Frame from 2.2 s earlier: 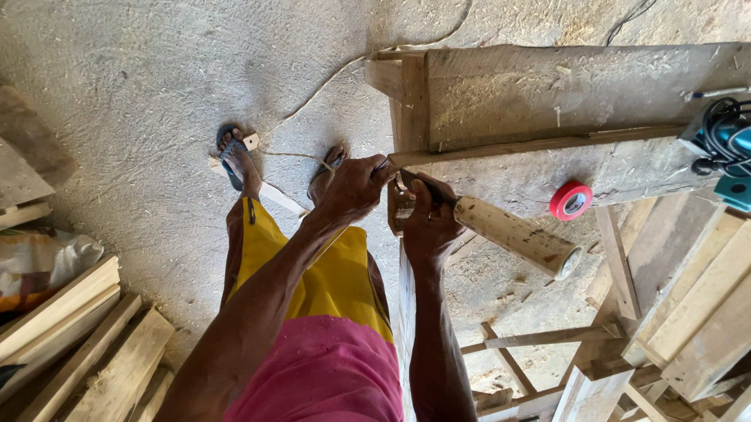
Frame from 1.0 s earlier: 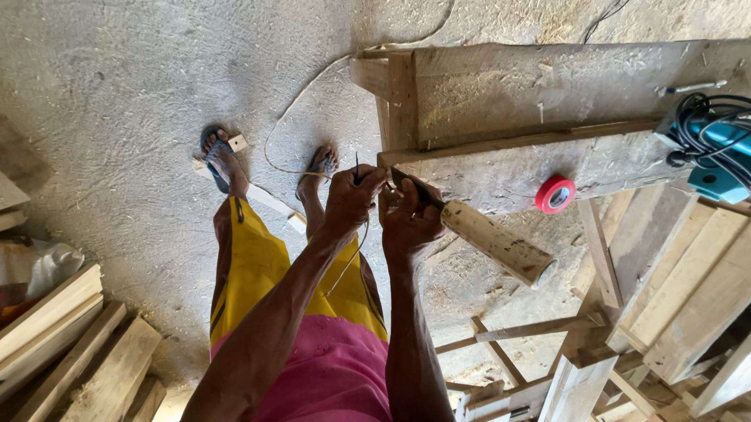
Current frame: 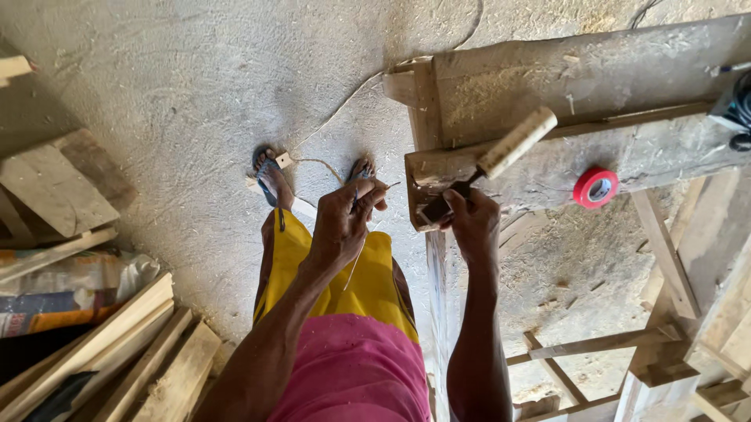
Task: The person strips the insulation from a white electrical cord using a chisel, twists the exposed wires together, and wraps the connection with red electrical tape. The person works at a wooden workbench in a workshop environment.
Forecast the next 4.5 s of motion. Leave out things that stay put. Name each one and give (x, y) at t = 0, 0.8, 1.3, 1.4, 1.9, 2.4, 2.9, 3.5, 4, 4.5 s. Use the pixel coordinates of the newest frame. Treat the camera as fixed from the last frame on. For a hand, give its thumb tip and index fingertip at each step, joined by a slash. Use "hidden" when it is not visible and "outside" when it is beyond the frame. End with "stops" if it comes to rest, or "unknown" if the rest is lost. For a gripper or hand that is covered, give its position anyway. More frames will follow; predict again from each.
chisel with white handle: (487, 168) (528, 248) stops
white electrical cord: (360, 240) (435, 274) (414, 327) (404, 327) (397, 362) (424, 371) (447, 348) (448, 335) (439, 321) (441, 357)
black plug with short lead: (354, 204) (403, 284) (310, 263) (308, 290) (328, 321) (388, 302) (409, 269) (394, 310) (397, 272) (396, 302)
left hand: (382, 192)/(385, 194) (445, 248)/(447, 244) (332, 252)/(312, 205) (324, 292)/(299, 222) (350, 335)/(354, 302) (410, 325)/(404, 286) (437, 285)/(432, 267) (436, 290)/(436, 278) (400, 290)/(407, 264) (402, 316)/(411, 288)
right hand: (449, 195)/(451, 197) (492, 262)/(482, 268) (433, 328)/(434, 325) (418, 321)/(414, 319) (399, 348)/(397, 347) (434, 347)/(437, 354) (473, 318)/(475, 322) (466, 311)/(454, 294) (470, 306)/(461, 294) (463, 338)/(462, 326)

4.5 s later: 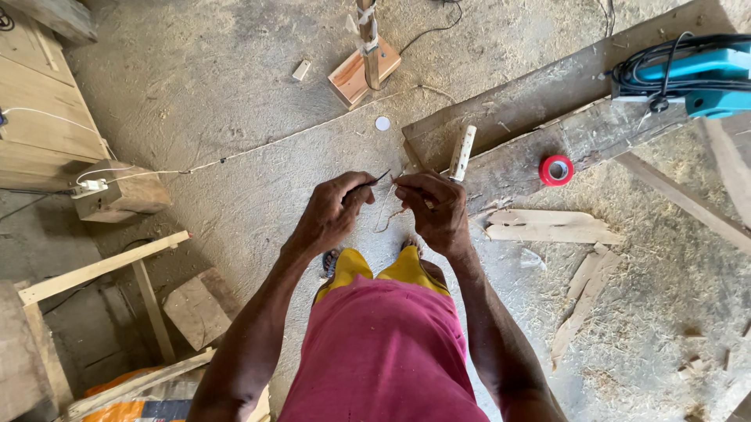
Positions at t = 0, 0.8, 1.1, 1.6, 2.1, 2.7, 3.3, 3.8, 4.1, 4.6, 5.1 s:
white electrical cord: (397, 212) (395, 207) (394, 208) (392, 211) (401, 213) (405, 221) (406, 236) (406, 239) (398, 237) (404, 239) (405, 241)
black plug with short lead: (364, 186) (355, 202) (357, 200) (357, 200) (354, 207) (362, 219) hidden hidden hidden hidden hidden
left hand: (366, 190)/(374, 183) (385, 193)/(386, 180) (387, 192)/(388, 187) (389, 191)/(391, 184) (392, 204)/(395, 202) (398, 225)/(396, 221) (395, 232)/(396, 228) (399, 238)/(399, 235) (393, 235)/(396, 229) (398, 239)/(398, 238) (396, 236)/(397, 239)
right hand: (401, 190)/(397, 183) (397, 193)/(397, 181) (395, 194)/(397, 185) (394, 196)/(401, 179) (408, 207)/(400, 190) (411, 233)/(407, 220) (414, 231)/(412, 234) (409, 236)/(410, 238) (406, 237)/(404, 243) (409, 241)/(410, 239) (408, 236)/(409, 227)

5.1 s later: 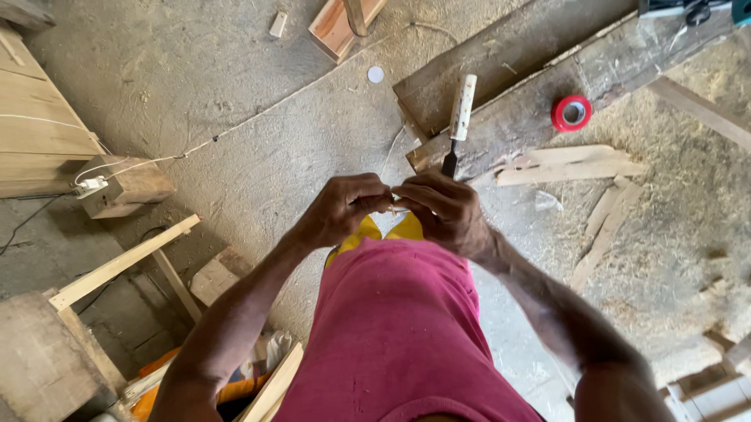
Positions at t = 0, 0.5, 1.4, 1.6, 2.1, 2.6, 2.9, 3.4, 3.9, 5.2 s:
white electrical cord: (395, 206) (395, 207) (391, 211) (394, 203) (393, 201) (395, 209) (392, 208) (456, 198) (460, 175) (447, 174)
left hand: (387, 201)/(389, 203) (388, 202)/(391, 201) (385, 211)/(382, 210) (387, 206)/(387, 207) (384, 202)/(383, 205) (388, 209)/(390, 211) (382, 205)/(389, 196) (373, 204)/(395, 188) (384, 200)/(394, 188) (387, 188)/(386, 183)
right hand: (398, 201)/(398, 190) (398, 195)/(400, 200) (397, 215)/(397, 205) (396, 204)/(403, 206) (400, 202)/(400, 197) (402, 210)/(400, 206) (399, 200)/(400, 209) (392, 197)/(390, 210) (406, 199)/(404, 199) (400, 191)/(404, 185)

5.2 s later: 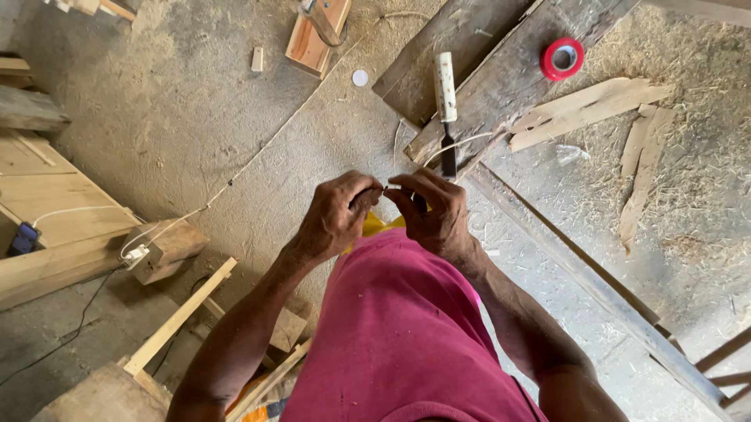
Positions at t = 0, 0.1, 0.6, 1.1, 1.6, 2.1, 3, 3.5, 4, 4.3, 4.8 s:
roll of red electrical tape: (562, 59) (562, 59) (562, 59) (562, 59) (528, 99) (526, 164) (565, 180) (586, 180) (590, 187) stops
white electrical cord: (429, 159) (429, 160) (442, 148) (406, 143) (424, 96) (508, 90) (529, 102) (557, 113) (545, 119) (553, 95) (561, 107)
black plug with short lead: hidden hidden hidden (356, 219) (414, 174) (472, 188) (510, 166) (516, 201) (518, 198) (519, 187) (531, 199)
left hand: (379, 192)/(378, 187) (379, 192)/(378, 188) (383, 191)/(386, 184) (382, 180)/(383, 175) (432, 143)/(408, 107) (499, 154)/(487, 111) (524, 187)/(533, 156) (542, 166)/(542, 147) (542, 169)/(541, 149) (535, 167)/(546, 145) (541, 177)/(552, 156)
right hand: (390, 191)/(392, 183) (389, 192)/(391, 185) (395, 188)/(398, 188) (495, 106)/(499, 97) (530, 122)/(525, 116) (546, 176)/(531, 174) (558, 201)/(562, 171) (574, 209)/(573, 188) (588, 210)/(583, 201) (591, 207)/(589, 203) (576, 206)/(578, 200)

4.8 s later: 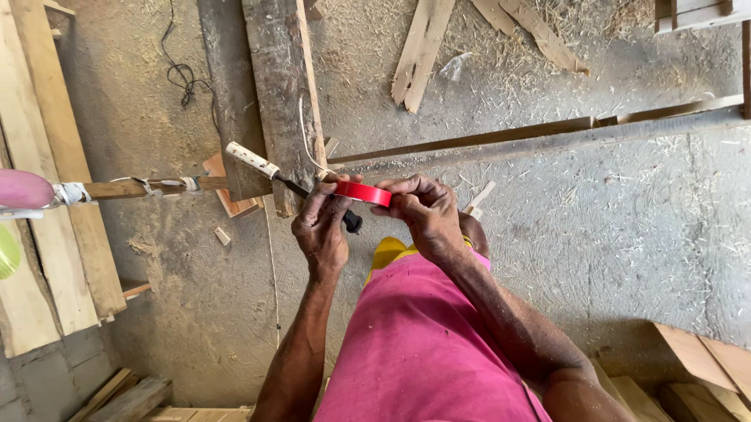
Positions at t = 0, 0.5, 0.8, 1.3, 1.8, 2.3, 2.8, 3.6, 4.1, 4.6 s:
roll of red electrical tape: (363, 193) (362, 202) (362, 199) (351, 198) (351, 202) (354, 202) (360, 210) (358, 195) (354, 203) (360, 202)
white electrical cord: (310, 157) (315, 171) (352, 164) (325, 159) (323, 163) (329, 161) (334, 169) (325, 171) (317, 178) (327, 175)
black plug with short lead: (352, 222) (342, 229) (332, 222) hidden hidden hidden (338, 243) (336, 233) hidden hidden
left hand: (347, 202)/(335, 187) (331, 208)/(340, 201) (363, 215)/(361, 204) (354, 224)/(347, 204) (363, 227)/(351, 206) (367, 231)/(354, 207) (340, 220)/(346, 210) (359, 211)/(360, 199) (369, 224)/(356, 206) (375, 225)/(363, 208)
right hand: (397, 195)/(392, 191) (377, 209)/(368, 188) (376, 200)/(367, 178) (374, 206)/(370, 197) (375, 210)/(370, 199) (372, 206)/(372, 202) (377, 211)/(370, 198) (371, 222)/(370, 211) (378, 213)/(372, 202) (382, 217)/(377, 208)

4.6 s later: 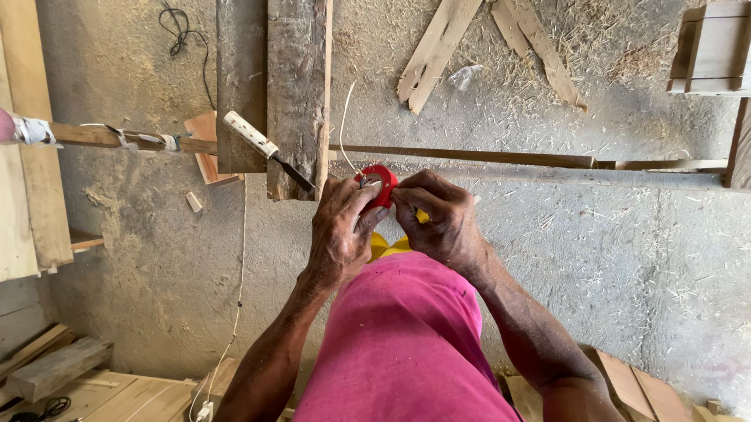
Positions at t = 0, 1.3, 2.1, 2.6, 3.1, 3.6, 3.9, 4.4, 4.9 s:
roll of red electrical tape: (378, 186) (364, 194) (364, 193) (363, 195) (363, 194) (370, 194) (366, 193) (364, 205) (386, 202)
white electrical cord: (343, 150) (340, 161) (338, 160) (340, 159) (339, 161) (342, 165) (335, 167) (347, 169) (360, 174)
black plug with short lead: hidden hidden hidden hidden hidden (346, 225) (349, 228) (353, 232) (357, 236)
left hand: (387, 211)/(376, 191) (372, 213)/(364, 205) (375, 210)/(364, 201) (373, 209)/(362, 196) (374, 211)/(365, 199) (373, 212)/(366, 199) (381, 213)/(370, 201) (366, 226)/(361, 211) (382, 226)/(380, 210)
right hand: (397, 204)/(394, 194) (377, 202)/(376, 199) (377, 202)/(380, 198) (380, 200)/(383, 193) (380, 194)/(383, 198) (393, 197)/(391, 195) (389, 198)/(391, 197) (385, 200)/(380, 211) (397, 208)/(388, 210)

